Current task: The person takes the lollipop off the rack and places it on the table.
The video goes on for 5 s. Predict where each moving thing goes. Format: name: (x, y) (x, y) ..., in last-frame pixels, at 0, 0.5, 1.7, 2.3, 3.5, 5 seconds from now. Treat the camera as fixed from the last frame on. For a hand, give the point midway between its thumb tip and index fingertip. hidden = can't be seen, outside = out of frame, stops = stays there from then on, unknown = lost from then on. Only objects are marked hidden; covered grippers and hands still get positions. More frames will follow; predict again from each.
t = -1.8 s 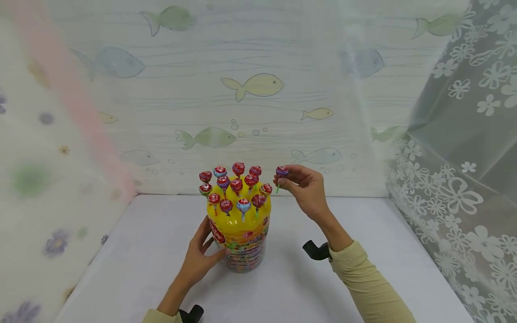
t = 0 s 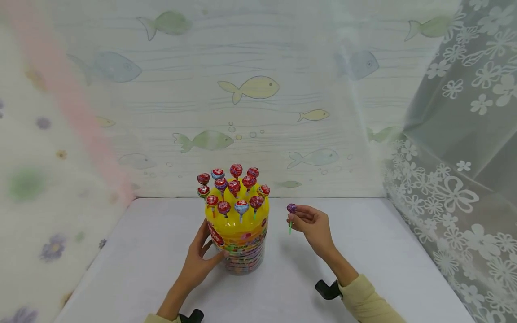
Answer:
purple lollipop with green stick: (292, 209) (298, 226) (302, 234) stops
right hand: (288, 213) (295, 229) (300, 240) (301, 241) (288, 206) (264, 188)

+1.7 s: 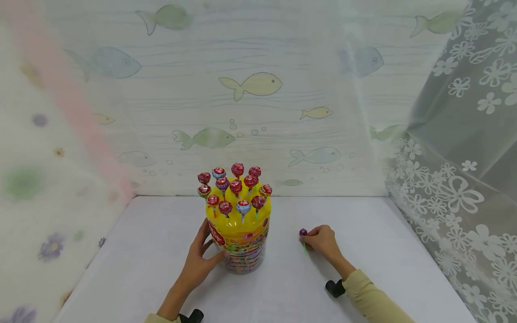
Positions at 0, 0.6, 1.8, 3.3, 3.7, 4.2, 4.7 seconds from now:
right hand: (301, 239) (302, 240) (291, 206) (266, 188) (264, 192) (263, 194) (270, 187)

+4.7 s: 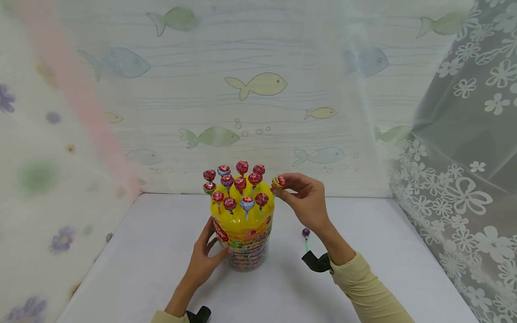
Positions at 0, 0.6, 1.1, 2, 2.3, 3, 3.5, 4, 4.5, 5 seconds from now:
orange lollipop with yellow stick: (278, 183) (302, 176) (314, 183) (319, 216) (322, 223) (321, 240) (316, 239) stops
right hand: (274, 185) (297, 179) (309, 188) (316, 219) (319, 225) (319, 243) (316, 243) (312, 242) (313, 238) (316, 236)

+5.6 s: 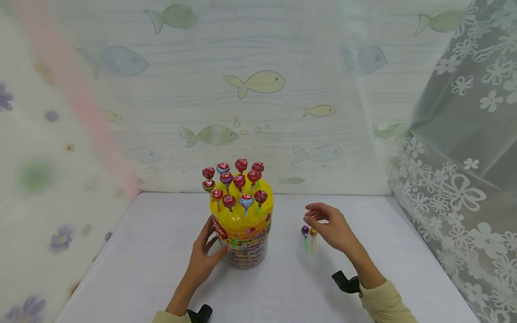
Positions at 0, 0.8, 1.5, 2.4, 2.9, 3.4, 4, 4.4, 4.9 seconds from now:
dark red lollipop with green stick: (261, 196) (261, 196) (261, 197) (292, 196) (309, 217) (329, 230) (327, 237) (324, 238) (321, 236)
right hand: (303, 215) (264, 190) (256, 198) (285, 197) (303, 219) (325, 232) (325, 240) (322, 240) (319, 238)

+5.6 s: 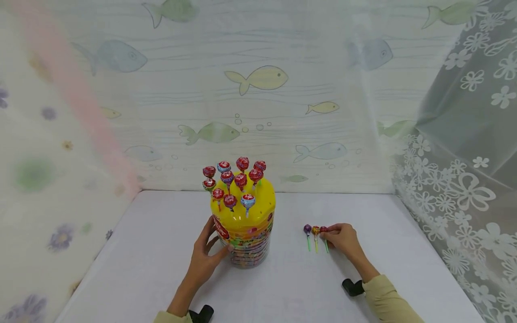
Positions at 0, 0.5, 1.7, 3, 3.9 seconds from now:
right hand: (322, 234) (324, 233) (287, 186) (261, 180) (259, 172)

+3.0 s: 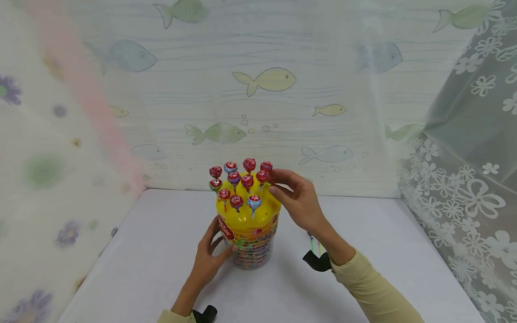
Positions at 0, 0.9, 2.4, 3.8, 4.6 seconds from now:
bright red lollipop with green stick: (267, 167) (266, 168) (318, 197) (338, 231) (342, 244)
right hand: (267, 181) (265, 173) (313, 201) (335, 235) (342, 249)

